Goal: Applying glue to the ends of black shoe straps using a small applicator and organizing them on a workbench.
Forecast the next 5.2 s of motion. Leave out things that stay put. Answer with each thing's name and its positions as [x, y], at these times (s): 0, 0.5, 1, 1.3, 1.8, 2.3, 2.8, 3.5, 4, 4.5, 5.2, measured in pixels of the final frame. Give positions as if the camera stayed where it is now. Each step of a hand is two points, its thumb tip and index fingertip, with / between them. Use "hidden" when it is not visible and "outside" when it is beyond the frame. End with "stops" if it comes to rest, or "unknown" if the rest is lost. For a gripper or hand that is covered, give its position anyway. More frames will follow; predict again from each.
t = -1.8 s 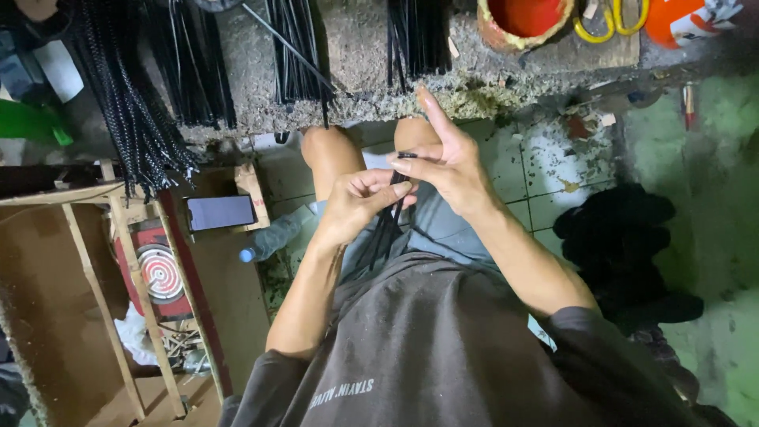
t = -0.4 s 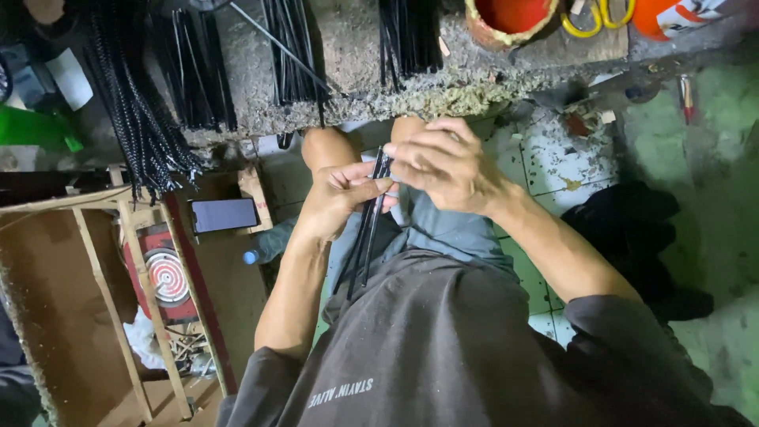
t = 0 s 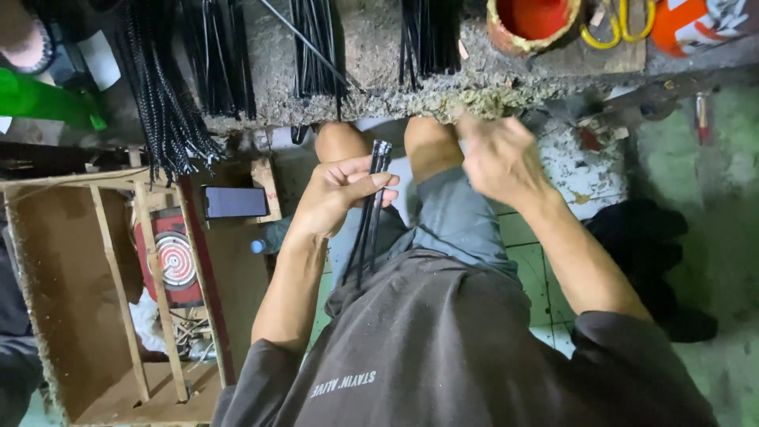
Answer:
bundle of black straps: [370, 213] outside hidden hidden hidden hidden hidden hidden hidden hidden hidden
bundle of black straps: hidden hidden hidden hidden hidden hidden [399, 86] [379, 141] [387, 167] [387, 173] [388, 178]
left hand: [387, 180]/[389, 166] outside [3, 147]/outside [144, 189]/[128, 185] [353, 191]/[337, 192] [366, 144]/[361, 155] [302, 32]/[299, 36] [386, 154]/[381, 150] [385, 140]/[382, 128] [393, 158]/[389, 150] [391, 156]/[391, 148]
right hand: [466, 148]/[456, 124] [487, 170]/[508, 122] [494, 185]/[512, 141] [486, 168]/[501, 122] outside outside [402, 103]/[429, 46] [381, 145]/[410, 85] [385, 160]/[402, 97] [396, 141]/[426, 81] [383, 143]/[407, 81]

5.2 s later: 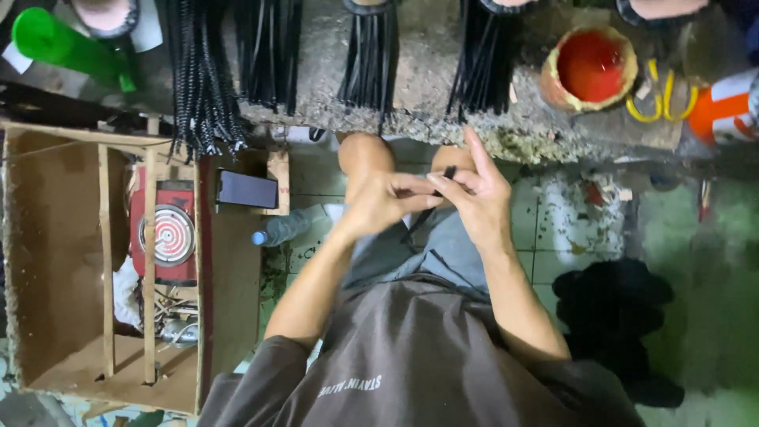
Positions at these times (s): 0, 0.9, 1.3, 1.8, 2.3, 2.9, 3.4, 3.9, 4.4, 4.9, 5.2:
bundle of black straps: [429, 211] [441, 218] [445, 220] [436, 221] [420, 193] [448, 196] [436, 228] [441, 214] [449, 212] [428, 211] [419, 223]
left hand: [437, 189]/[438, 182] [262, 55]/[260, 60] [264, 46]/[256, 48] [253, 52]/[249, 48] [416, 193]/[411, 183] [434, 214]/[430, 203] [461, 207]/[466, 202] [458, 191]/[463, 189] [465, 197]/[468, 188] [453, 182]/[460, 188] [452, 192]/[463, 183]
right hand: [435, 177]/[472, 123] [446, 182]/[472, 143] [451, 184]/[474, 148] [437, 182]/[460, 146] [432, 164]/[464, 127] [457, 159]/[493, 123] [446, 186]/[483, 133] [454, 180]/[505, 126] [459, 178]/[512, 127] [605, 59]/[616, 47] [534, 152]/[527, 154]

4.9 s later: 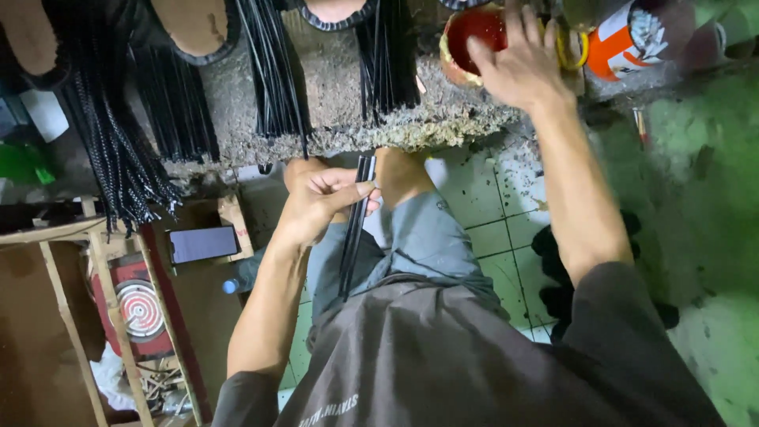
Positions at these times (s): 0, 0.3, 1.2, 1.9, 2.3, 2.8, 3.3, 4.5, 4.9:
bundle of black straps: [356, 223] [353, 236] [344, 246] [360, 199] [337, 195] [363, 214] [376, 212] [368, 238] [367, 240]
left hand: [370, 189]/[380, 192] [376, 198]/[384, 186] [374, 202]/[376, 189] [344, 166]/[339, 155] [310, 158]/[306, 149] [346, 209]/[345, 183] [382, 217]/[384, 214] [381, 215]/[383, 204] [384, 213]/[390, 219]
right hand: [477, 37]/[491, 21] [441, 138]/[436, 142] [407, 176]/[385, 183] [358, 214]/[379, 154] [360, 231]/[366, 170] [382, 225]/[359, 167] [374, 204]/[408, 145] [372, 199]/[389, 138] [373, 195]/[396, 129]

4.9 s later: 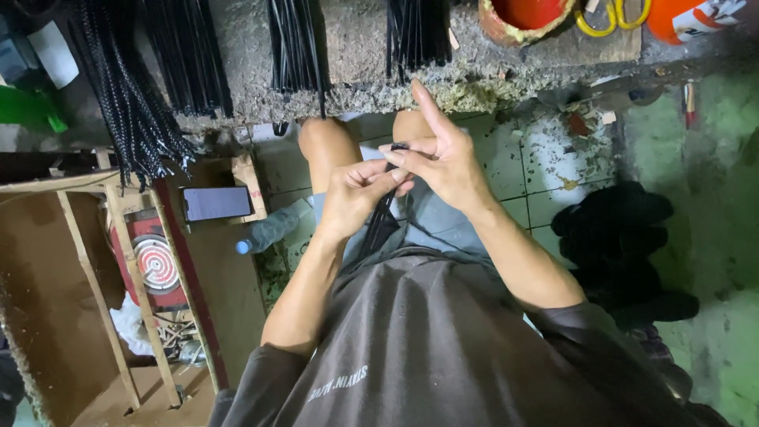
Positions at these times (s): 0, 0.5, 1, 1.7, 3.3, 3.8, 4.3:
bundle of black straps: [384, 204] [371, 213] [367, 215] [365, 212] hidden hidden hidden
left hand: [404, 176]/[410, 182] [395, 179]/[397, 166] [393, 182]/[397, 163] [389, 177]/[394, 157] unknown
right hand: [393, 155]/[423, 81] [408, 150]/[387, 150] [413, 151]/[383, 160] [421, 148]/[394, 160] [374, 210]/[371, 159] [392, 207]/[394, 163] [398, 142]/[402, 95]

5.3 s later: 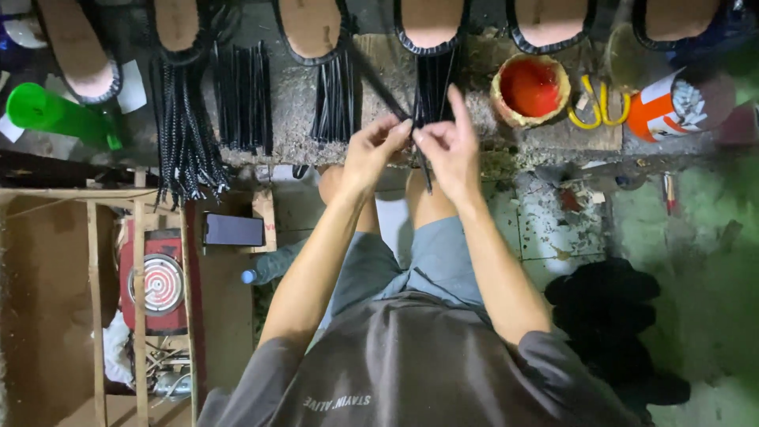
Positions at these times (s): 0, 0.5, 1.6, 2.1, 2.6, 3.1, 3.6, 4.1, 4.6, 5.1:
bundle of black straps: [409, 125] [437, 128] [443, 124] [449, 140] [395, 159] [411, 225] [419, 226] [420, 217] [410, 236] [409, 226]
left hand: [407, 130]/[404, 121] [433, 105]/[425, 107] [361, 80]/[363, 71] [343, 84]/[335, 88] [397, 163]/[391, 156] [425, 204]/[425, 197] [430, 221]/[427, 214] [274, 123]/[273, 123] [237, 102]/[235, 114] [261, 118]/[265, 123]
right hand: [419, 131]/[457, 87] [435, 127]/[470, 85] [449, 99]/[487, 55] [449, 158]/[469, 131] [396, 194]/[421, 149] [418, 200]/[451, 148] [421, 184]/[443, 138] [417, 194]/[451, 146] [409, 201]/[434, 162] [413, 191]/[437, 156]

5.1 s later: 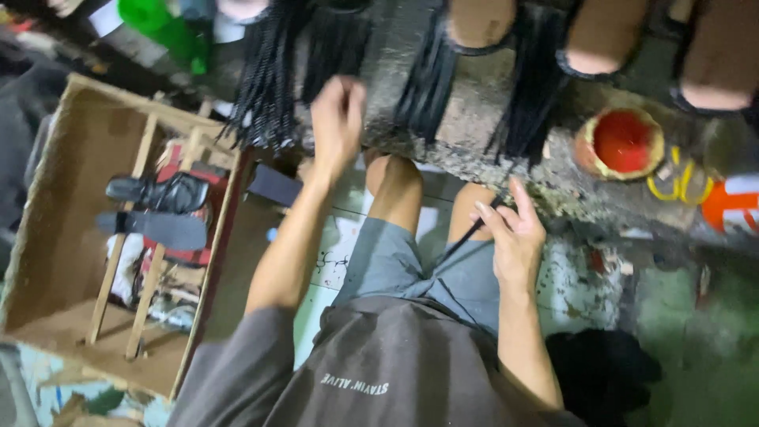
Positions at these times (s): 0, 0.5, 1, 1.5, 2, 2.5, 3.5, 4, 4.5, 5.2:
bundle of black straps: [464, 238] [473, 221] [476, 228] [468, 246] [457, 243] [447, 258] [459, 228] [444, 209] [457, 236] [462, 250]
left hand: [358, 90]/[359, 96] [452, 227]/[454, 228] [481, 231]/[484, 226] [491, 232]/[491, 240] [485, 226]/[489, 223] [481, 238]/[491, 224] [475, 205]/[475, 192] [444, 169]/[407, 131] [466, 245]/[466, 244] [481, 248]/[483, 253]
right hand: [481, 205]/[513, 179] [501, 187]/[541, 156] [486, 206]/[528, 172] [583, 167]/[631, 135] [584, 193]/[575, 202] [523, 226]/[500, 221] [473, 231]/[508, 185] [456, 251]/[492, 200] [490, 231]/[557, 191] [480, 216]/[528, 174]

